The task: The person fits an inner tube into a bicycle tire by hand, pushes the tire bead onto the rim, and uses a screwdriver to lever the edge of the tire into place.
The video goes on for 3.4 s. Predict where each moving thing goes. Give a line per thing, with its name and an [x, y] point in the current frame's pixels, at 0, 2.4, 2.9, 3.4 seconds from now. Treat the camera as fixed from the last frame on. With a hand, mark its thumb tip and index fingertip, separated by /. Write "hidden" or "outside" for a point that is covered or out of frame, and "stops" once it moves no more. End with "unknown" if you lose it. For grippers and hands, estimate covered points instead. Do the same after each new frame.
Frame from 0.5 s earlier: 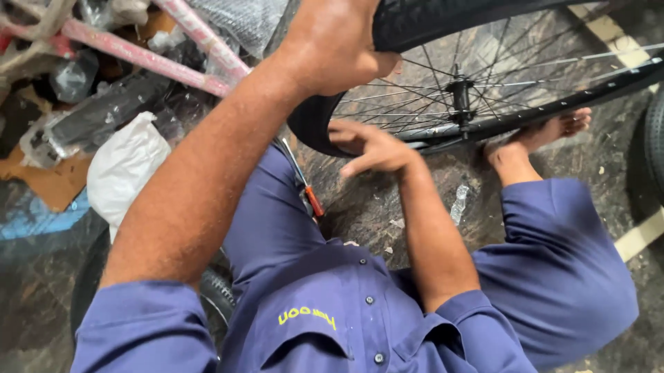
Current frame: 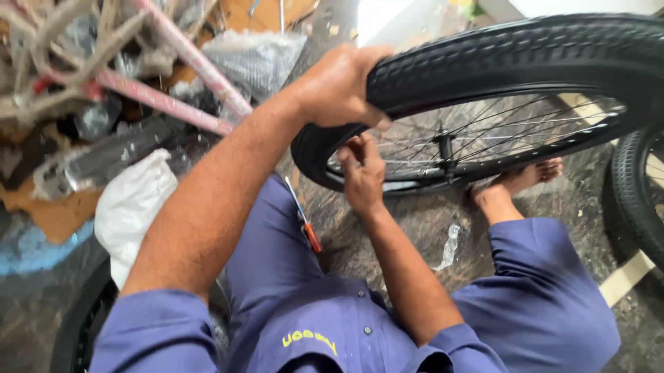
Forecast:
bicycle wheel with black tire: [451, 130] [459, 121] [460, 124] [469, 116]
right hand: [344, 148]/[346, 137] [366, 179]/[348, 136] [362, 194]/[341, 147] [355, 146]/[347, 131]

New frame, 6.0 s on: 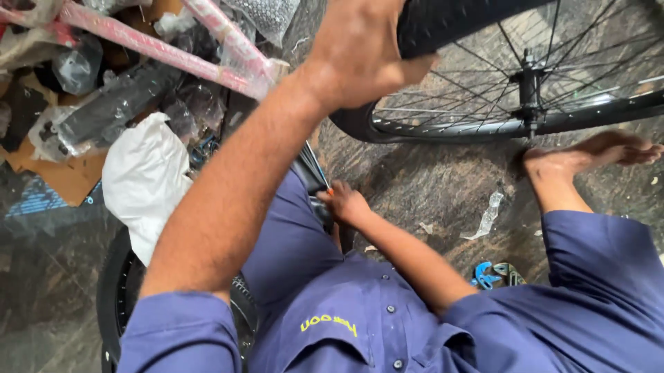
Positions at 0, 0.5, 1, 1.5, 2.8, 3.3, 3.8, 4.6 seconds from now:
bicycle wheel with black tire: hidden [528, 54] [526, 56] [520, 61] [534, 61] [509, 66] [493, 69] [509, 69]
orange-handled screwdriver: [325, 186] [377, 186] [422, 109] [418, 102] [357, 142] [371, 153] [380, 150] [353, 151]
right hand: [330, 204]/[324, 193] [382, 195]/[389, 188] [421, 121]/[418, 108] [419, 113]/[415, 104] [350, 139]/[346, 136] [341, 137]/[348, 103] [369, 145]/[372, 138] [344, 168]/[343, 165]

